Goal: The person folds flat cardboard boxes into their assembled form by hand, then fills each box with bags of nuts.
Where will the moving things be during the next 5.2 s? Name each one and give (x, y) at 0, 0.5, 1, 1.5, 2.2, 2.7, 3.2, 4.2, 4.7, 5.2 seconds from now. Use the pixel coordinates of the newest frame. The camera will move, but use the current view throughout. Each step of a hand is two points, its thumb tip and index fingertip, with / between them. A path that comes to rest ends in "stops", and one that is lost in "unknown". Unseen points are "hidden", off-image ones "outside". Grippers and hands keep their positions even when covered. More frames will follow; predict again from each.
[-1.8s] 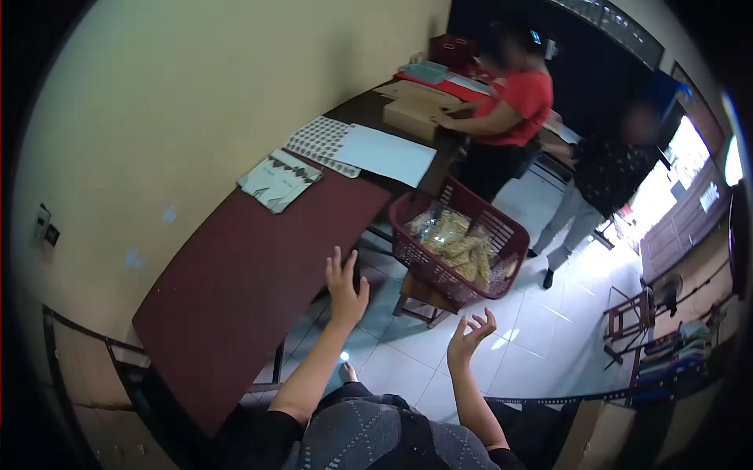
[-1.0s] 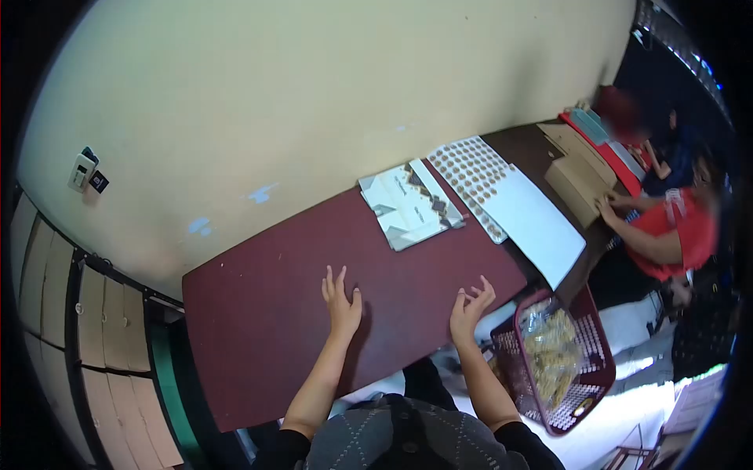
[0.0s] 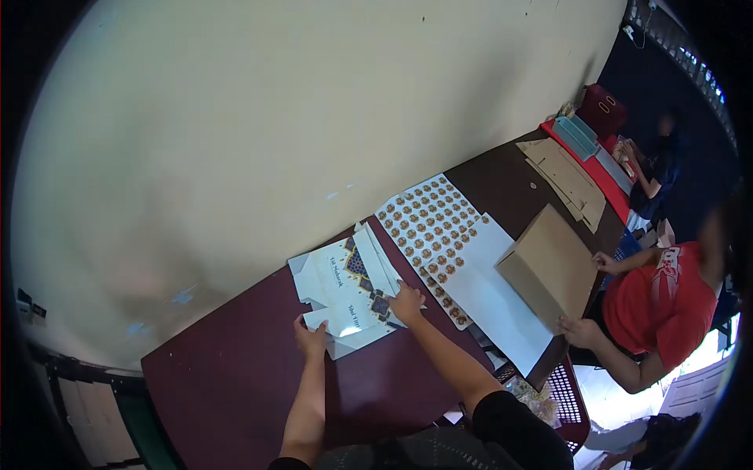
white printed Eid gift box: (348, 293) (347, 309) (336, 322) (277, 402) (251, 429) (270, 425) (303, 405) (332, 414) (342, 417) (314, 427)
left hand: (324, 323)/(302, 316) (328, 355)/(321, 348) (313, 373)/(310, 365) (257, 444)/(254, 433) (238, 467)/(234, 455) (257, 467)/(252, 451) (289, 427)/(282, 409) (325, 419)/(306, 398) (334, 425)/(315, 399) (283, 432)/(255, 412)
right hand: (386, 299)/(398, 283) (386, 319)/(391, 311) (382, 334)/(392, 326) (332, 421)/(334, 408) (309, 444)/(309, 430) (331, 442)/(325, 429) (366, 405)/(382, 368) (332, 420)/(320, 395) (343, 412)/(334, 383) (361, 410)/(343, 381)

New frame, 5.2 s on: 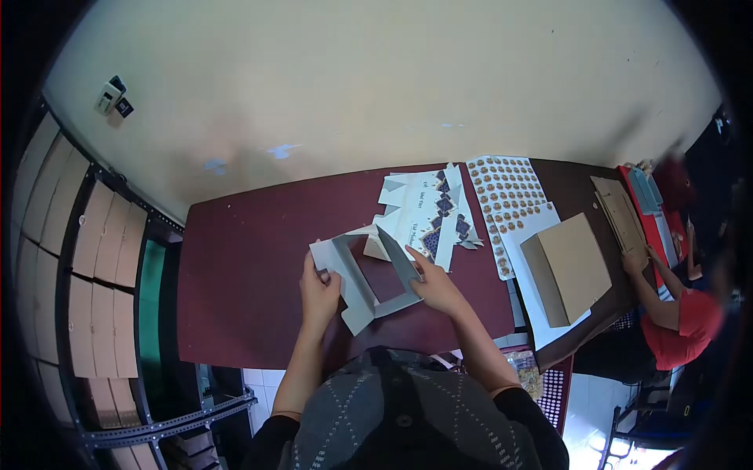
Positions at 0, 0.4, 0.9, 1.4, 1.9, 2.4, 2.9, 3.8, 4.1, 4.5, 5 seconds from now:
white printed Eid gift box: (367, 276) (368, 297) (377, 294) (375, 293) (377, 282) (366, 267) (373, 256) (375, 261) (386, 268) (374, 267) (379, 275)
left hand: (334, 271)/(320, 242) (343, 269)/(322, 242) (365, 312)/(374, 296) (376, 319)/(373, 294) (372, 313)/(344, 281) (364, 287)/(338, 271) (376, 290)/(341, 260) (381, 287)/(353, 262) (379, 286)/(356, 263) (370, 287)/(348, 269) (375, 294)/(353, 278)
right hand: (412, 283)/(409, 250) (398, 314)/(399, 271) (399, 309)/(402, 266) (403, 303)/(401, 259) (407, 289)/(423, 254) (381, 322)/(370, 303) (399, 300)/(403, 277) (395, 297)/(394, 275) (427, 281)/(443, 254) (389, 310)/(381, 293) (388, 300)/(389, 279)

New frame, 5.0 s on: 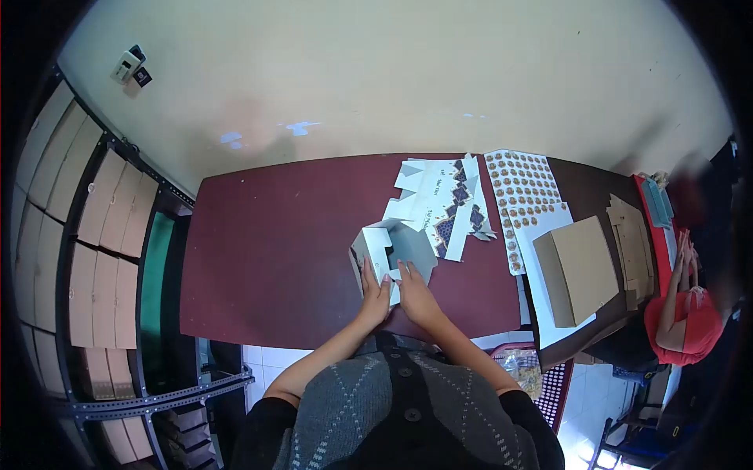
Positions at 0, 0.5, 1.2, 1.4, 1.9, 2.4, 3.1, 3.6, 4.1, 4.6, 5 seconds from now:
white printed Eid gift box: (392, 258) (400, 265) (416, 267) (416, 268) (419, 264) (409, 260) (399, 273) (397, 280) (398, 278) (394, 267) (376, 256)
left hand: (386, 277)/(365, 259) (393, 283)/(376, 261) (405, 281)/(389, 262) (405, 279)/(390, 260) (413, 313)/(408, 265) (409, 309)/(407, 268) (386, 318)/(403, 287) (381, 316)/(408, 299) (381, 315)/(406, 295) (383, 313)/(401, 285) (374, 291)/(371, 253)
right hand: (399, 284)/(401, 263) (398, 287)/(396, 278) (409, 281)/(422, 254) (408, 283)/(422, 253) (413, 273)/(420, 254) (438, 233)/(431, 218) (414, 254)/(402, 229) (426, 272)/(409, 239) (409, 271)/(414, 248) (417, 235)/(413, 223) (443, 235)/(442, 226)

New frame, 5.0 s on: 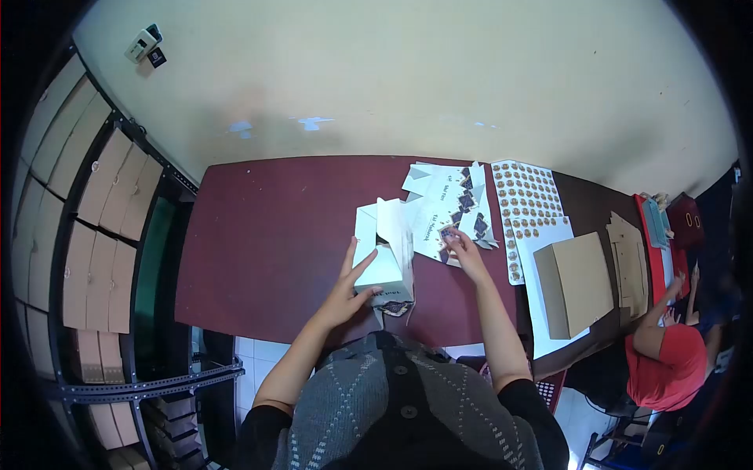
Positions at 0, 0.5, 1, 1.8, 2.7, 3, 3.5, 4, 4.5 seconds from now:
white printed Eid gift box: (384, 256) (401, 271) (405, 278) (404, 277) (390, 260) (384, 264) (385, 261) (382, 277) (382, 284)
left hand: (379, 291)/(379, 253) (394, 315)/(402, 288) (397, 320)/(403, 299) (402, 316)/(391, 271) (372, 286)/(366, 277) (350, 281)/(347, 264) (364, 287)/(356, 274) (366, 291)/(352, 265) (350, 290)/(341, 289)
right hand: (448, 240)/(447, 231) (400, 263)/(427, 237) (409, 272)/(429, 242) (415, 263)/(418, 253) (406, 278)/(411, 268) (413, 294)/(423, 269) (403, 287)/(402, 270) (375, 306)/(386, 293) (416, 278)/(426, 273)

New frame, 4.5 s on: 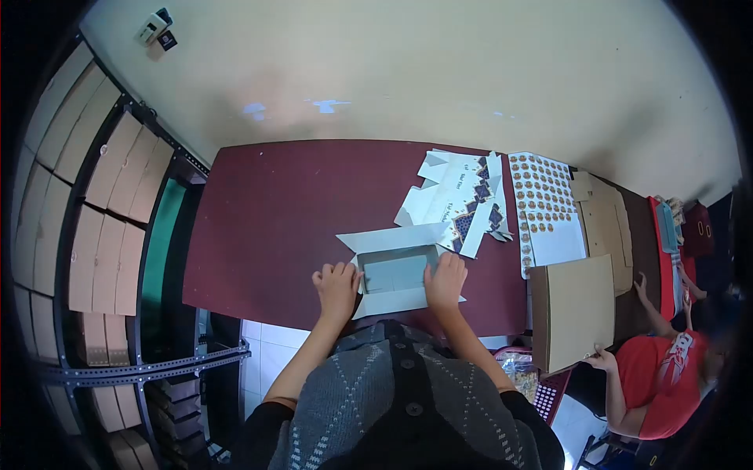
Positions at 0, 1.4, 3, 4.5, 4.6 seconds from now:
clear bag of nuts: hidden hidden (481, 427) (468, 432) (465, 434)
left hand: (362, 277)/(353, 275) (455, 406)/(481, 397) (473, 353)/(471, 356) (474, 391)/(469, 381) (477, 393)/(469, 386)
right hand: (429, 267)/(440, 262) (476, 438)/(465, 440) (493, 409)/(491, 408) (486, 427)/(480, 433) (480, 427)/(478, 435)

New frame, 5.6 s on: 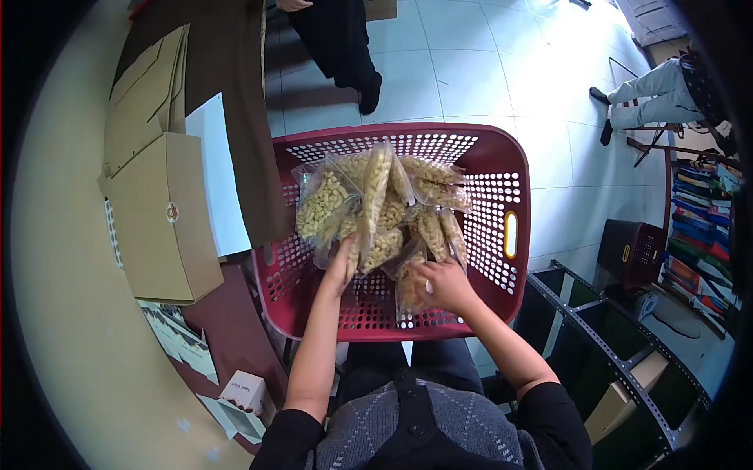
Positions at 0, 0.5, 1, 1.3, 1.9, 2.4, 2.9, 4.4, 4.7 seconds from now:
clear bag of pale nuts: (351, 241) (335, 265) (308, 237) (333, 205) (313, 205) stops
clear bag of golden nuts: hidden (372, 245) (442, 238) (432, 230) stops
clear bag of pale nuts: hidden hidden (350, 253) (350, 253) (349, 247) (349, 255) (325, 235) (344, 213) (360, 221)
clear bag of nuts: (413, 284) (381, 279) stops
clear bag of nuts: hidden hidden (346, 230) (346, 230) (346, 230) (346, 230) (328, 242) (364, 226) (369, 226)
left hand: (350, 237)/(357, 237) (334, 254)/(347, 258) (316, 232)/(311, 225) (345, 209)/(324, 191) (390, 260)/(374, 239) (362, 277)/(349, 248) (331, 227)/(309, 208) (347, 232)/(308, 214) (338, 261)/(329, 225)
right hand: (417, 287)/(409, 265) (376, 259)/(375, 221) (464, 234)/(474, 233) (451, 209)/(472, 198) (348, 206)/(326, 169) (379, 229)/(357, 202) (395, 242)/(380, 223) (405, 278)/(399, 263) (411, 264)/(410, 240)

